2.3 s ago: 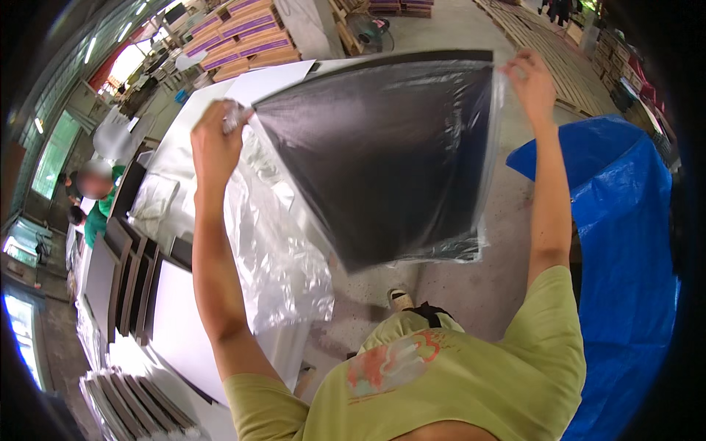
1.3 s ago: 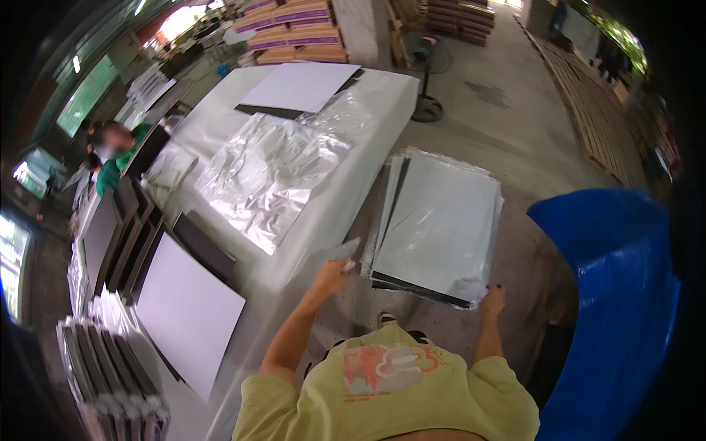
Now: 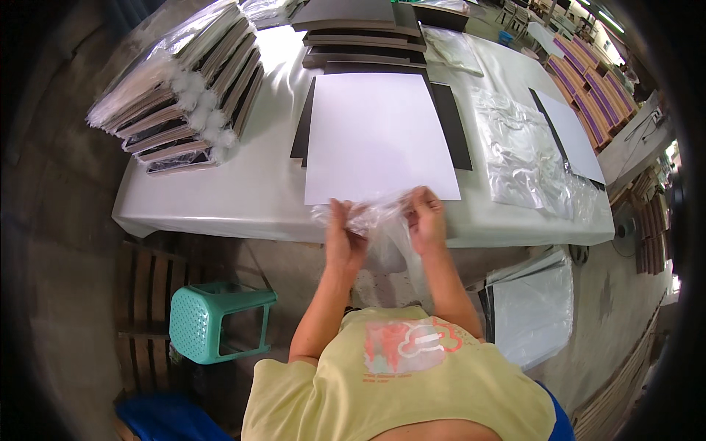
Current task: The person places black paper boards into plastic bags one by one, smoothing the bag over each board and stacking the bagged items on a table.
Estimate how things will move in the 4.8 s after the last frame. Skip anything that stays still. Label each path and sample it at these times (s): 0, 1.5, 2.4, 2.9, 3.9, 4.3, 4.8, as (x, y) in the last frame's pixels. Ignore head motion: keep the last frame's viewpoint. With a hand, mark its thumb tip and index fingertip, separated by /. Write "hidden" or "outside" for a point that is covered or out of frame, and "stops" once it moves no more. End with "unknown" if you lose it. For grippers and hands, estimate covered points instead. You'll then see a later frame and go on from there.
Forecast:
black and white paper board: (377, 138) (377, 138) (377, 138) (377, 138) (378, 184) (375, 186) (380, 183)
clear plastic bag: (381, 232) (440, 263) (453, 254) (374, 258) (383, 274) (371, 256) (363, 252)
clear plastic bag: hidden hidden hidden (316, 316) (250, 256) (260, 270) (279, 265)
left hand: (335, 200)/(349, 203) (309, 261)/(329, 243) (283, 260)/(304, 246) (300, 275)/(304, 251) (305, 273)/(303, 264) (290, 238)/(290, 224) (298, 216)/(296, 205)
right hand: (417, 188)/(413, 196) (468, 221)/(467, 203) (558, 223)/(522, 182) (461, 253)/(462, 240) (462, 267)/(463, 264) (461, 255)/(461, 246) (443, 272)/(443, 266)

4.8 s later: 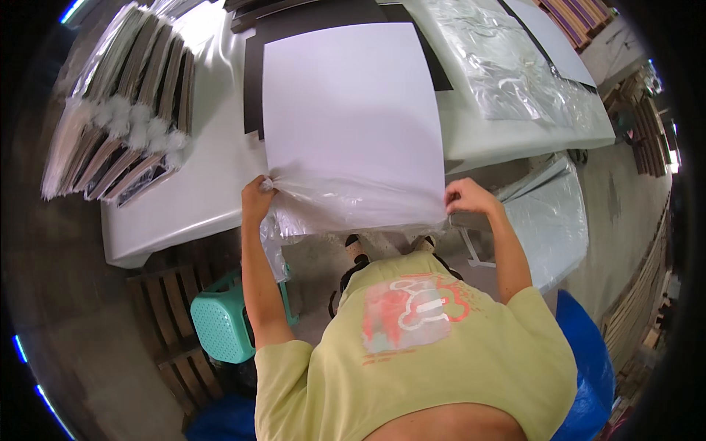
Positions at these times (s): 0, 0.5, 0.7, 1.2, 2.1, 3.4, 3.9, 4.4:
black and white paper board: (353, 127) (354, 119) (355, 124) (382, 170) (399, 189) (633, 246) (563, 237) (555, 234)
clear plastic bag: (355, 207) (354, 199) (363, 186) (389, 233) (400, 193) (630, 245) (562, 236) (555, 234)
clear plastic bag: (274, 248) (287, 248) (279, 235) (302, 232) (320, 237) (558, 189) (514, 169) (528, 210)
left hand: (276, 190)/(269, 179) (271, 187)/(264, 179) (272, 169)/(264, 163) (295, 233)/(293, 225) (286, 214)/(297, 206) (590, 164)/(598, 173) (519, 216)/(520, 211) (493, 160)/(484, 140)
right hand: (447, 208)/(446, 200) (441, 179)/(440, 171) (443, 129)/(446, 126) (459, 188)/(462, 184) (497, 150)/(501, 145) (623, 316)/(631, 307) (526, 307)/(528, 304) (493, 200)/(499, 189)

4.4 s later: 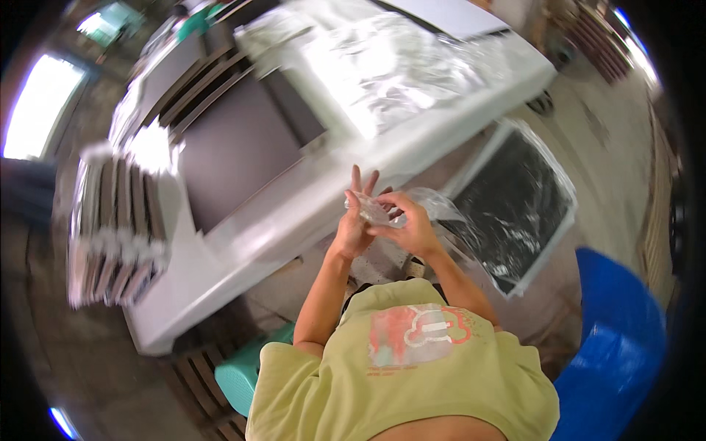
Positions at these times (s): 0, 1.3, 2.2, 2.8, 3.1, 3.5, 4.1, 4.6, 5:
black and white paper board: (237, 149) (237, 149) (237, 149) (237, 149) (237, 149) (237, 149) (232, 151) (237, 148) (255, 179)
clear plastic bag: (425, 212) (268, 281) (240, 307) (262, 274) (219, 313) (215, 271) (251, 214) (250, 200) (278, 250)
left hand: (343, 190)/(355, 167) (249, 253)/(252, 265) (177, 310)/(176, 296) (192, 325)/(190, 289) (166, 329)/(161, 303) (174, 329)/(167, 300) (202, 248)/(191, 237) (204, 243)/(200, 227) (227, 278)/(225, 270)
right hand: (378, 220)/(383, 206) (251, 240)/(252, 235) (305, 287)/(291, 290) (315, 282)/(297, 270) (337, 304)/(320, 293) (316, 176)/(272, 197) (314, 158)/(312, 140) (320, 152)/(313, 136) (348, 201)/(350, 185)

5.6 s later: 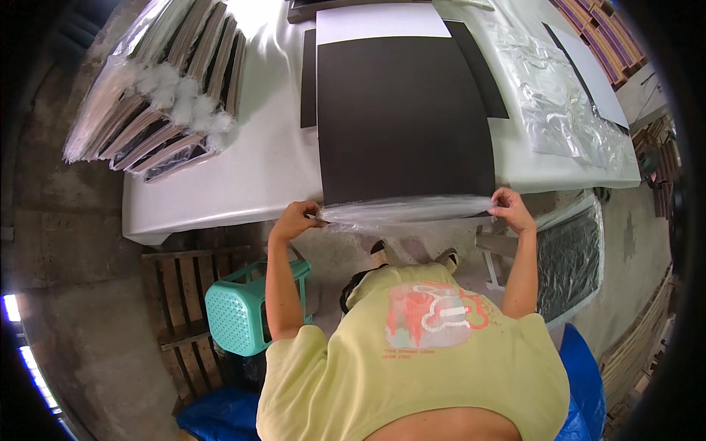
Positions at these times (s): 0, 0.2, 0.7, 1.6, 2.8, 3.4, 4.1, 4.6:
black and white paper board: (403, 123) (403, 123) (408, 133) (407, 165) (546, 184) (614, 243) (573, 261) (554, 258)
clear plastic bag: (406, 212) (407, 207) (406, 198) (412, 232) (498, 203) (597, 240) (568, 258) (551, 258)
left hand: (324, 226)/(321, 217) (314, 213)/(313, 205) (314, 183)/(311, 175) (337, 232)/(331, 221) (475, 129)/(479, 113) (646, 162)/(649, 155) (548, 219)/(548, 216) (545, 148)/(548, 140)
right hand: (492, 212)/(494, 201) (495, 198)/(500, 180) (487, 168)/(490, 162) (486, 226)/(492, 218) (584, 259)/(589, 253) (649, 309)/(652, 310) (542, 336)/(544, 335) (532, 331)/(533, 327)

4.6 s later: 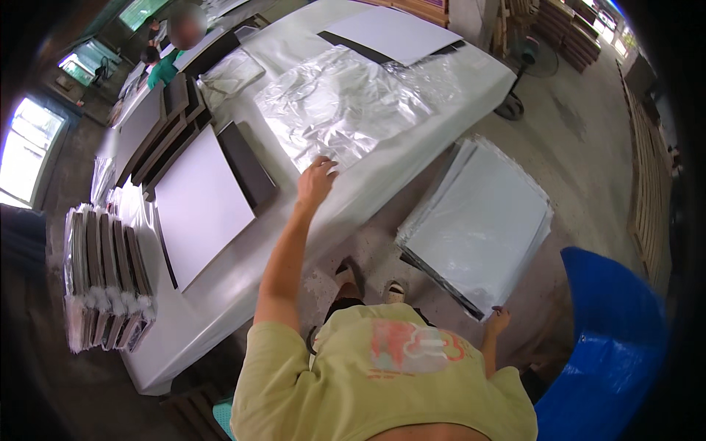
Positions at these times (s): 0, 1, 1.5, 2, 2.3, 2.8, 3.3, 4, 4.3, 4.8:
clear plastic bag: hidden hidden (318, 140) (368, 168) (491, 211) (472, 291) (386, 259) (292, 315) (252, 337) (196, 342)
bunch of clear plastic bags: (336, 105) (351, 90) (231, 51) (130, 220) (185, 201) (317, 70) (338, 112) stops
left hand: (336, 174)/(335, 163) (281, 24)/(279, 24) unknown
right hand: (495, 312)/(495, 307) (340, 163)/(341, 144) (329, 149)/(326, 126) (446, 166)/(450, 158) (546, 262)/(545, 258) (452, 299)/(456, 298) (359, 225)/(370, 221) (276, 285)/(279, 282) (232, 293)/(236, 294) (259, 351)/(248, 342)

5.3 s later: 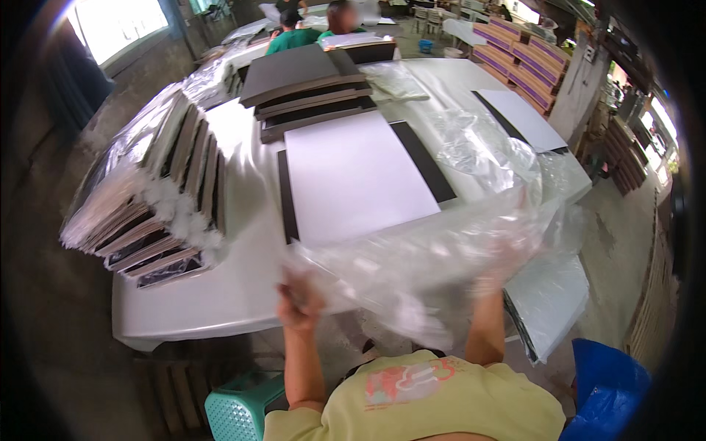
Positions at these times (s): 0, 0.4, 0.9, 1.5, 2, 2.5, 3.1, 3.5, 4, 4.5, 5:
black and white paper board: (356, 176) (356, 176) (356, 176) (356, 176) (355, 175) (368, 209) (373, 231) (379, 231) (377, 233) (375, 235) (388, 285)
clear plastic bag: (425, 259) (385, 286) (354, 289) (423, 296) (372, 229) (388, 275) (400, 299) (399, 295) (393, 292) (390, 296) (389, 305)
left hand: (277, 291)/(287, 263) (303, 282)/(319, 265) (268, 283)/(278, 263) (332, 344)/(338, 327) (304, 252)/(291, 240) (308, 301)/(311, 285) (329, 323)/(315, 308) (326, 328)/(317, 308) (307, 294)/(303, 291) (326, 296)/(312, 283) (310, 305)/(305, 300)
right hand: (522, 264)/(510, 239) (518, 261)/(505, 241) (464, 286)/(444, 283) (502, 273)/(479, 261) (440, 217)/(442, 199) (460, 242)/(460, 226) (475, 270)/(470, 256) (469, 262)/(465, 249) (465, 255)/(463, 247) (455, 265)/(453, 260) (454, 255)/(457, 253)

